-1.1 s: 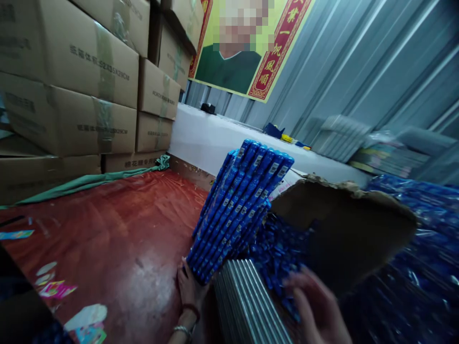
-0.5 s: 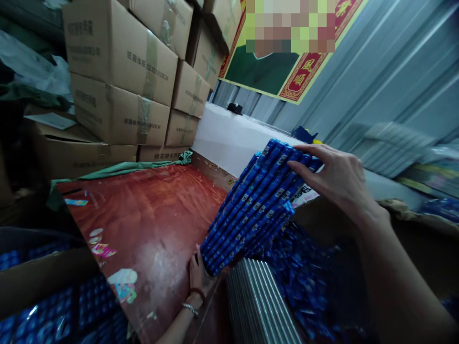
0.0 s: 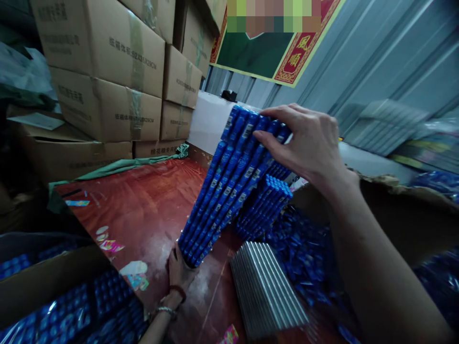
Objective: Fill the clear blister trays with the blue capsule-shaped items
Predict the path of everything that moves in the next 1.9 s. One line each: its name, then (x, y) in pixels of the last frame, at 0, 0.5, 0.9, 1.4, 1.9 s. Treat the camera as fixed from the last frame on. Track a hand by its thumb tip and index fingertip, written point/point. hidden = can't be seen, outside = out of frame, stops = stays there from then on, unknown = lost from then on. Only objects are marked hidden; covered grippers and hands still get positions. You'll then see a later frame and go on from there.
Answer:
tall bundle of blue sticks: (226, 186) (204, 167) (219, 156) (233, 154) (244, 154)
left hand: (196, 260)/(176, 240) (185, 235)/(166, 220) (200, 213)/(188, 198) (218, 198)/(209, 184) (225, 192)/(215, 181)
right hand: (258, 131)/(257, 116) (218, 118)/(220, 103) (225, 119)/(232, 113) (244, 127)/(247, 121) (261, 128)/(263, 126)

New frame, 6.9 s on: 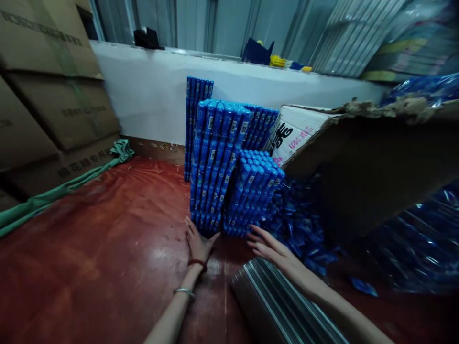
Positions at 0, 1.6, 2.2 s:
tall bundle of blue sticks: (216, 167) (208, 180) (184, 180)
left hand: (216, 230)/(185, 217) (206, 227)/(181, 220) (190, 228)/(161, 224)
right hand: (259, 243)/(252, 226) (216, 200)/(198, 209) (199, 199)/(183, 211)

